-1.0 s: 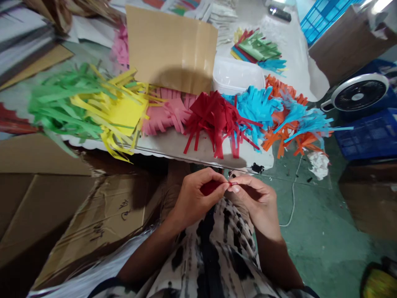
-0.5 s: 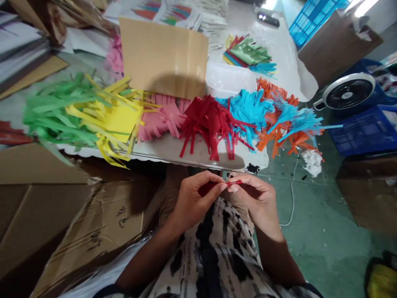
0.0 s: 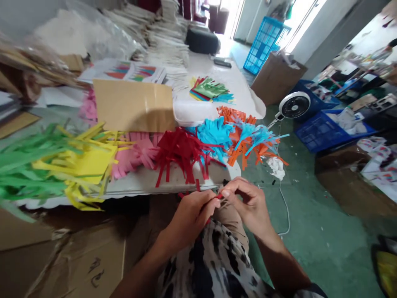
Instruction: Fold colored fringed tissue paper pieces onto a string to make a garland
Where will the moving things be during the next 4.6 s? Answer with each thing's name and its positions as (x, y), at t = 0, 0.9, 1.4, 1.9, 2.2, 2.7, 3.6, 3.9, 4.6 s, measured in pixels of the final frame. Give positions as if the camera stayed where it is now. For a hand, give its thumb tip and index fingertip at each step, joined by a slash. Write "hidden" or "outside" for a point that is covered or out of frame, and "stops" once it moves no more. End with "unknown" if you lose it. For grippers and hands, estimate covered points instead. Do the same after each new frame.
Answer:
red fringed tissue paper piece: (215, 201) (247, 118) (241, 133) stops
red fringed tissue paper piece: hidden hidden hidden hidden (178, 144) (171, 147) (184, 143) (194, 120) (283, 110)
left hand: (216, 200)/(214, 212) (218, 202)/(224, 206) (201, 192)/(205, 197) (174, 150)/(175, 136) (180, 124)/(186, 109) (152, 142)/(157, 137) (179, 157)/(175, 153) (180, 154)/(172, 154) unknown
right hand: (225, 191)/(223, 196) (238, 140)/(232, 135) (242, 151)/(235, 148) (148, 273)/(152, 281) (169, 163)/(169, 165) (182, 148)/(182, 151) (186, 127)/(187, 129) (215, 93)/(220, 92) (321, 95)/(329, 94)

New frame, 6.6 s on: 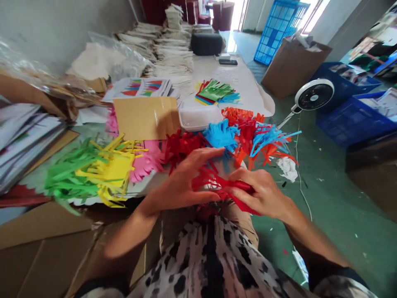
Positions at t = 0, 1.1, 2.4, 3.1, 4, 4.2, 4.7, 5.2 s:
red fringed tissue paper piece: (225, 187) (216, 181) (215, 181) (215, 181) (216, 179) (219, 178) stops
left hand: (219, 196)/(223, 158) (211, 188)/(222, 180) (210, 193)/(212, 193) (208, 186)/(204, 191) (210, 180)/(211, 172) (216, 193)/(220, 184) (206, 194)/(213, 189) (215, 190)/(218, 184)
right hand: (228, 189)/(229, 187) (221, 169)/(222, 168) (234, 191)/(228, 189) (230, 183)/(235, 190) (225, 177)/(231, 181) (232, 174)/(236, 175) (232, 192)/(225, 186) (230, 186)/(227, 184)

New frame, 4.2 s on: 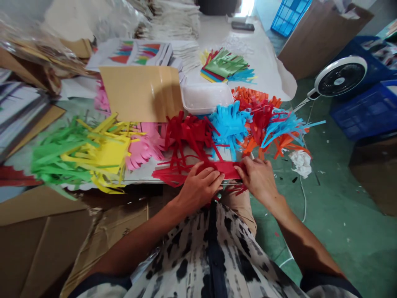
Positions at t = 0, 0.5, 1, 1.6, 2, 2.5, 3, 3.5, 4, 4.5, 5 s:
red fringed tissue paper piece: (225, 170) (222, 171) (225, 170) (220, 176) (218, 174) (218, 172) (224, 174) (215, 173) (222, 172) stops
left hand: (220, 185)/(226, 176) (210, 186)/(217, 181) (220, 182)/(224, 177) (214, 188)/(219, 183) (205, 174)/(200, 177) (208, 170)/(204, 169) (209, 183)/(217, 179) (198, 175)/(204, 177) (217, 176)/(217, 176) (207, 170)/(203, 172) (214, 176)/(219, 174)
right hand: (239, 165)/(243, 167) (238, 185)/(231, 178) (237, 179)/(233, 177) (229, 189)/(222, 182) (232, 173)/(234, 175) (232, 172)/(231, 170) (243, 186)/(234, 178) (232, 181)/(225, 177) (227, 176)/(228, 174) (233, 171)/(237, 173) (230, 176)/(224, 172)

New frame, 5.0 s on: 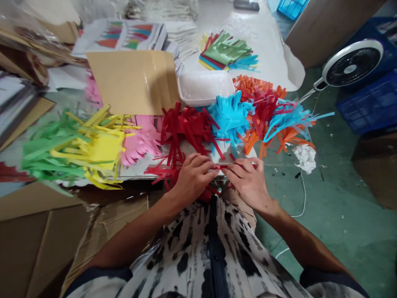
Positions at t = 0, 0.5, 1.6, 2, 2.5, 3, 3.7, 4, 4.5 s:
red fringed tissue paper piece: (220, 167) (226, 167) (220, 165) (219, 164) (225, 164) (216, 177) (207, 181) (204, 167) (194, 167)
left hand: (213, 172)/(218, 170) (215, 172)/(217, 170) (215, 166)/(212, 165) (211, 162)/(207, 165) (209, 168)/(215, 163) (212, 182)/(216, 179) (213, 179)/(211, 172) (213, 145)/(207, 147) (204, 150)/(195, 155)
right hand: (230, 172)/(224, 168) (241, 174)/(235, 170) (229, 166)/(229, 166) (229, 164)/(231, 165) (235, 165)/(232, 161) (221, 183)/(217, 177) (222, 168)/(216, 164) (214, 125)/(211, 131) (217, 80)/(216, 87)

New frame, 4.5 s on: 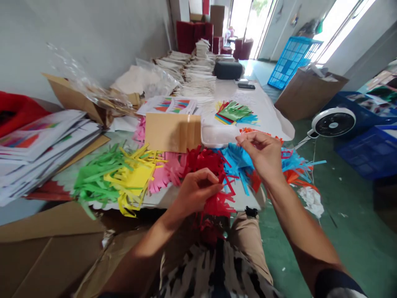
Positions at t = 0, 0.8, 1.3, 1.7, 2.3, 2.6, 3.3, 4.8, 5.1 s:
red fringed tissue paper piece: (217, 197) (197, 194) (206, 198) (214, 206) (218, 208) (218, 205) (220, 205) (265, 168) (281, 143)
left hand: (226, 184)/(217, 187) (203, 182)/(204, 184) (216, 192)/(218, 195) (225, 200)/(228, 203) (227, 201)/(229, 205) (224, 199)/(227, 200) (228, 201)/(228, 205) (234, 204)/(235, 195) (177, 189)/(180, 188)
right hand: (235, 139)/(233, 142) (218, 142)/(217, 143) (220, 189)/(218, 190) (230, 196)/(228, 198) (235, 200)/(234, 202) (233, 203)/(230, 202) (235, 201)/(234, 205) (296, 160)/(286, 154) (270, 161)/(271, 147)

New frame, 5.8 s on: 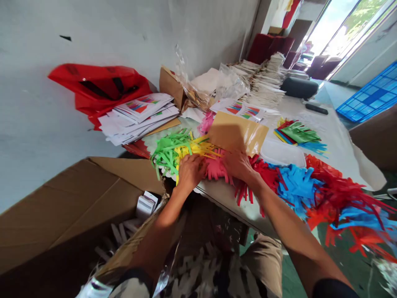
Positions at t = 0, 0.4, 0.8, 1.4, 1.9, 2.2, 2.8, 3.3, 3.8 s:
pink fringed tissue paper piece: (215, 166) (218, 165) (223, 173) (218, 172) (217, 172) (218, 174) (219, 173) (221, 172) (234, 155)
left hand: (208, 163)/(206, 159) (204, 160)/(207, 156) (215, 177)/(216, 175) (215, 180)/(217, 173) (211, 178)/(211, 178) (218, 182)/(213, 180) (214, 182)/(214, 180) (214, 182)/(217, 180) (220, 156)/(224, 154)
right hand: (224, 159)/(224, 158) (232, 169)/(228, 169) (234, 213)/(223, 210) (223, 176)/(222, 179) (226, 177)/(223, 179) (224, 180)/(222, 183) (227, 176)/(226, 180) (228, 175)/(226, 179) (253, 146)/(249, 149)

